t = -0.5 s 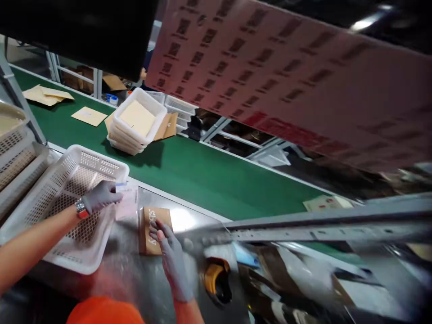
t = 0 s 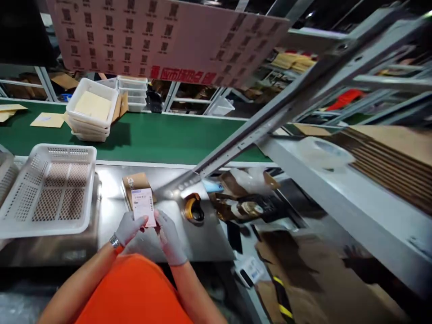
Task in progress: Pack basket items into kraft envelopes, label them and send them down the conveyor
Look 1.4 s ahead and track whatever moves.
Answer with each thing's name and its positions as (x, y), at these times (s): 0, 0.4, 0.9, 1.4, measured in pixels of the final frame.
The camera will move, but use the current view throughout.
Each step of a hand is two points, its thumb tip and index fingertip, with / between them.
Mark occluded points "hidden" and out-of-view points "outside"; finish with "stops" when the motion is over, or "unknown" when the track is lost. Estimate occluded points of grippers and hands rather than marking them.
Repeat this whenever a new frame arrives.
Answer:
white paper shipping label: (143, 207) (169, 224) (180, 225) (179, 221)
right hand: (153, 212)/(147, 218) (188, 242)/(176, 240) (203, 244)/(189, 243) (200, 241)/(186, 239)

